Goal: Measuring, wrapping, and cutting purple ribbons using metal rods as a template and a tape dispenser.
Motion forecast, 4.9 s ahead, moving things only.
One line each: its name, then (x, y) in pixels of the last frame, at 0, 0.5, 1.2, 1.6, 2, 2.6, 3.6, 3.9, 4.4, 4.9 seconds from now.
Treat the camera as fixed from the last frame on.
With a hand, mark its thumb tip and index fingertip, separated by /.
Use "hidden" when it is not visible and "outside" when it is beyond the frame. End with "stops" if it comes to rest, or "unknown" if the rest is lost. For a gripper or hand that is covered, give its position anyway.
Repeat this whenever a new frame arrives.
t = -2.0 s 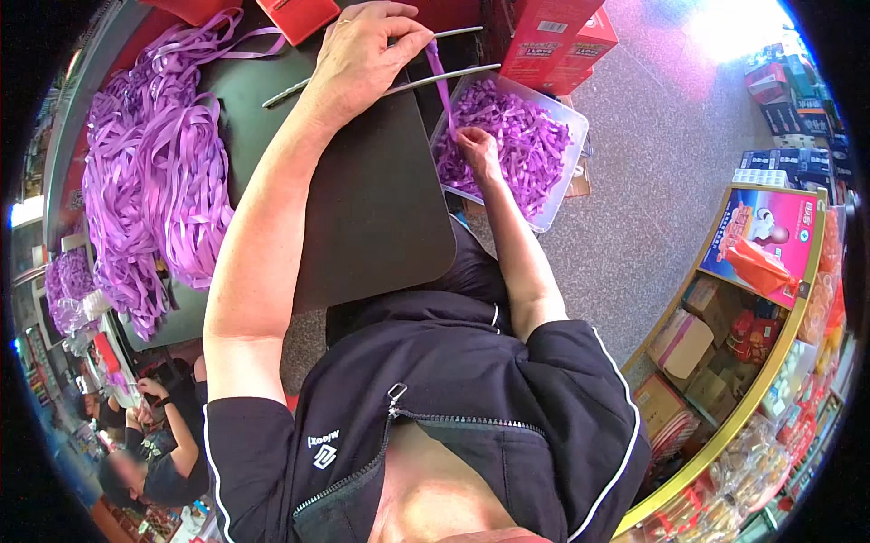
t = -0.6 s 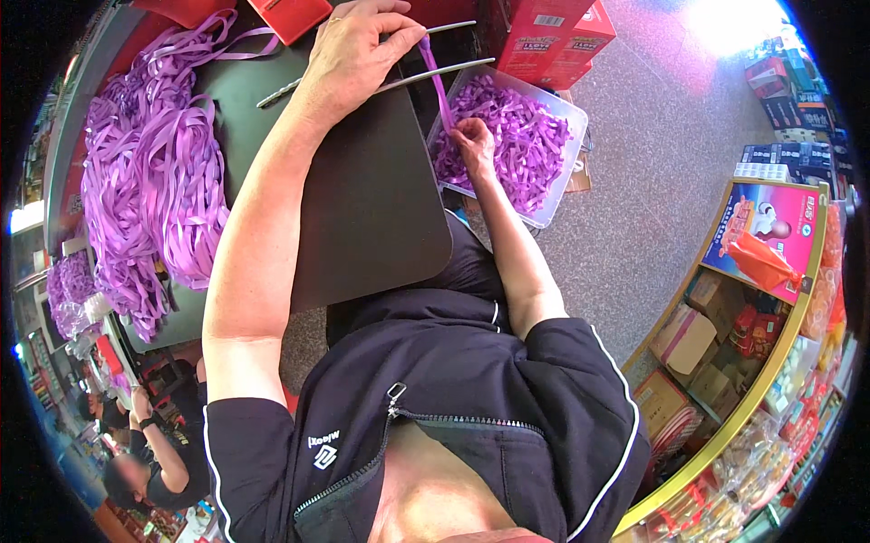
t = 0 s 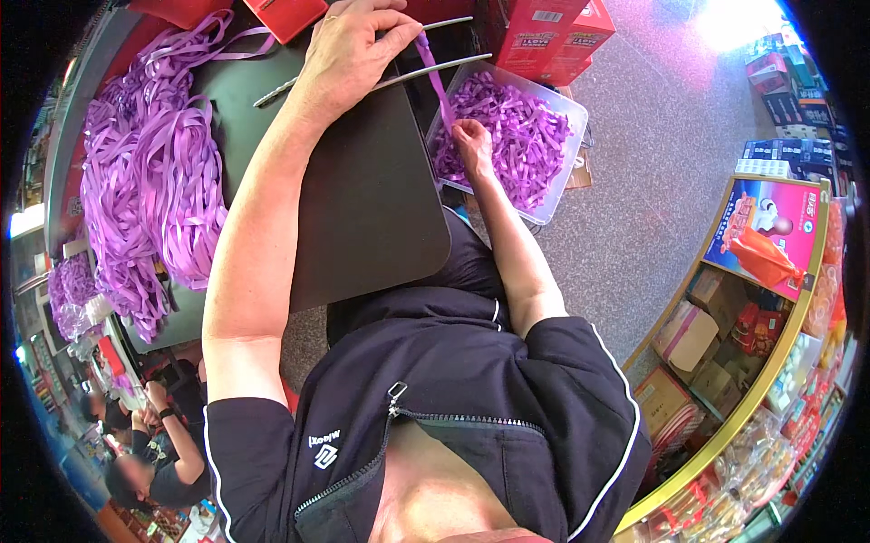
purple ribbon strip: (436, 81) (436, 81) (439, 82) (444, 95) (476, 129) (469, 143) (443, 64) outside outside (429, 6)
left hand: (416, 31)/(411, 22) (417, 29)/(411, 22) (418, 27)/(410, 21) (418, 27)/(411, 19) (423, 22)/(418, 17) (420, 17)/(419, 12) (427, 18)/(425, 14) (430, 21)/(429, 21) (420, 36)/(425, 29) (407, 46)/(417, 29)
right hand: (451, 125)/(452, 126) (454, 126)/(453, 126) (457, 142)/(457, 135) (462, 173)/(464, 164) (511, 249)/(513, 239) (507, 262)/(505, 242) unknown

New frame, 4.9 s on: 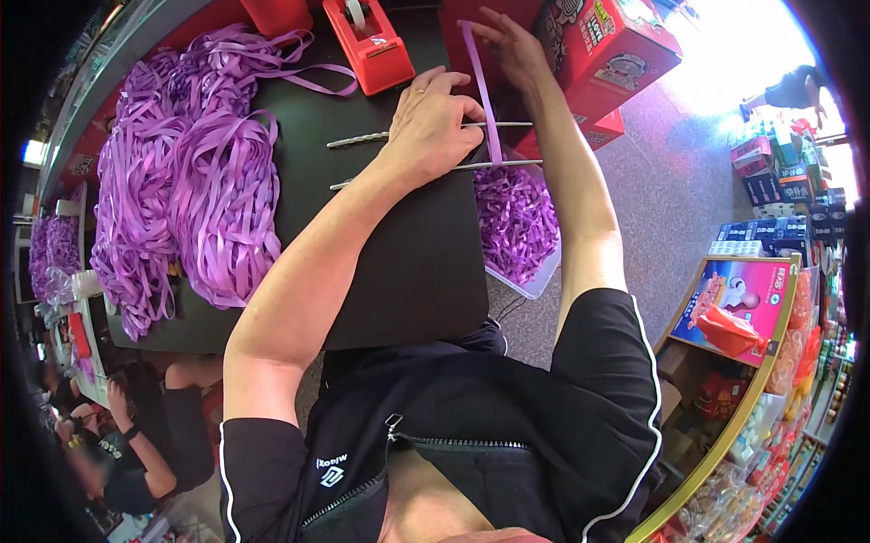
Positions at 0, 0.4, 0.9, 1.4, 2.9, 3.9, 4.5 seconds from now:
purple ribbon strip: (483, 92) (504, 141) (501, 191) (510, 200) (495, 138) (492, 149) (489, 148)
left hand: (467, 131)/(476, 117) (480, 125)/(493, 114) (471, 123)/(482, 111) (472, 122)/(483, 111) (470, 126)/(481, 114) (483, 150)/(496, 144) (480, 107)/(491, 117)
right hand: (502, 18)/(479, 11) (482, 101)/(465, 96) (549, 257)/(532, 234) (578, 288)/(554, 253) (535, 162)/(524, 138) (510, 152)/(506, 134) (517, 167)/(510, 152)

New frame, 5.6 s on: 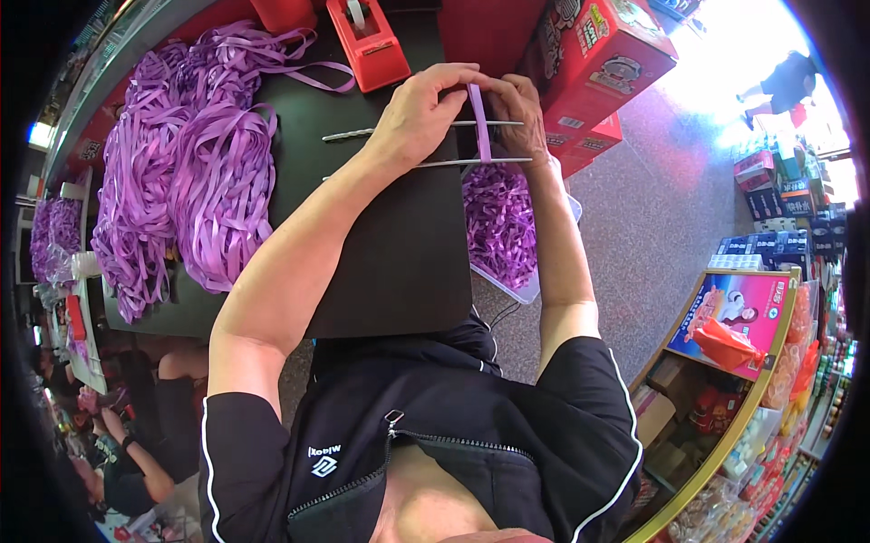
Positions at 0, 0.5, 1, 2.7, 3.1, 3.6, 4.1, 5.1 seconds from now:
purple ribbon strip: (481, 125) (481, 129) (483, 134) (488, 141) (487, 146) (486, 151) (484, 157) hidden
left hand: (464, 93)/(480, 79) (469, 101)/(485, 85) (477, 107)/(497, 90) (424, 90)/(469, 107) (450, 92)/(504, 95) (441, 93)/(504, 93) (449, 92)/(497, 83) (442, 89)/(485, 90)
right hand: (489, 95)/(482, 78) (491, 90)/(481, 74) (491, 99)/(483, 83) (497, 93)/(501, 87) (399, 8)/(409, 22) outside/(428, 11) (406, 30)/(422, 49) (411, 38)/(417, 45)

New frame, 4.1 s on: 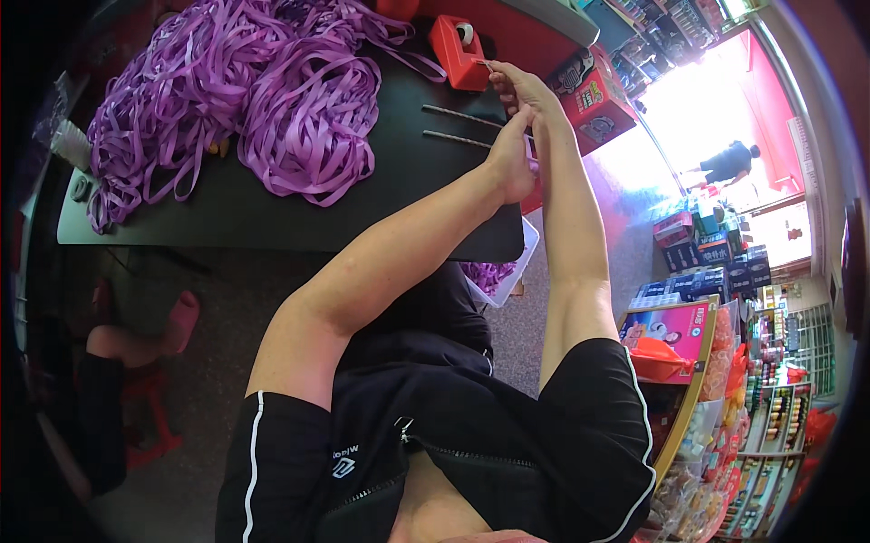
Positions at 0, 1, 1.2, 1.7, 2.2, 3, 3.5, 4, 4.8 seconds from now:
left hand: (528, 106)/(548, 111) (526, 102)/(550, 111) (525, 100)/(547, 113) (520, 100)/(515, 118) (533, 121)/(528, 129) (539, 133)/(534, 132) (540, 132)/(537, 132) (528, 119)/(511, 122) (527, 118)/(517, 117)
right hand: (492, 59)/(494, 76) (481, 67)/(480, 73) (480, 67)/(480, 73) (498, 88)/(505, 86) (558, 137)/(546, 144) (576, 136)/(558, 132) (554, 143)/(544, 137) (523, 138)/(519, 142) (511, 141)/(525, 143)

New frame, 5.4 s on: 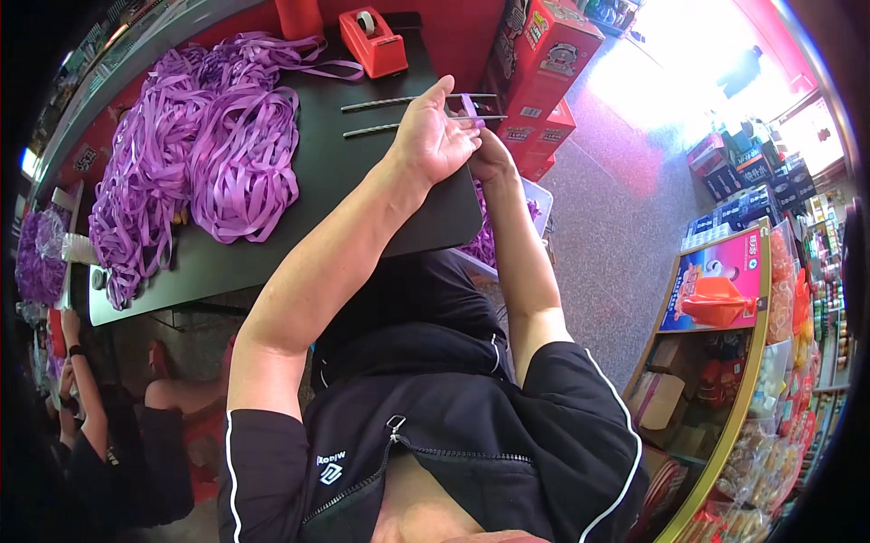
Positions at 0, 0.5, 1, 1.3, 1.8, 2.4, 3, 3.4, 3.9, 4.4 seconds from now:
right hand: (462, 117)/(444, 116) (478, 113)/(463, 115) (483, 110)/(471, 108) (491, 110)/(474, 107) (501, 94)/(487, 109) (487, 85)/(487, 91) (473, 118)/(469, 120) (465, 107)/(456, 111) (466, 103)/(452, 106) (535, 94)/(527, 105)

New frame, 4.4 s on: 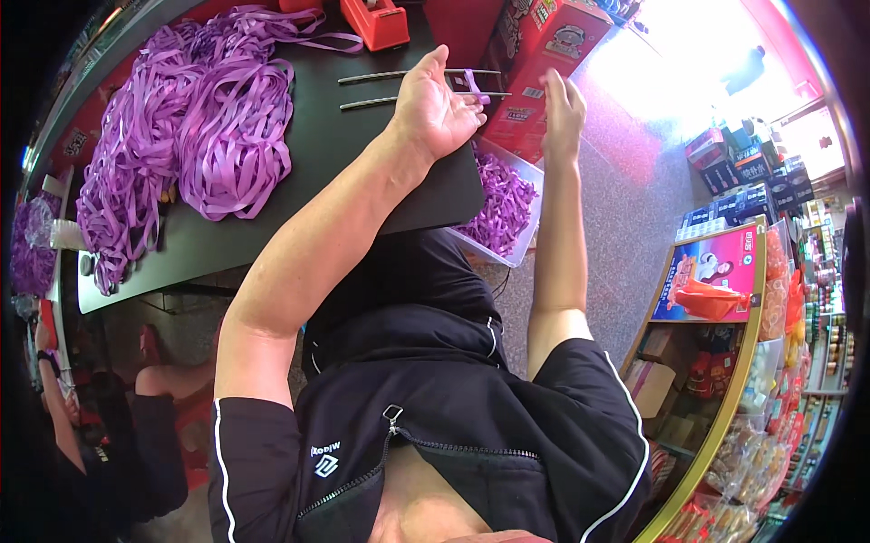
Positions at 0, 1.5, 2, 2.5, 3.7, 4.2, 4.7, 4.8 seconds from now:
purple ribbon strip: (473, 86) (476, 86) (474, 84) (475, 92) (476, 87) (481, 88) (528, 97) (552, 116)
right hand: (541, 74)/(533, 85) (486, 81)/(493, 85) (482, 70)/(479, 78) (488, 55)/(493, 65) (474, 92)/(474, 101) (481, 59)/(480, 65) (529, 76)/(524, 74) (553, 92)/(548, 90)

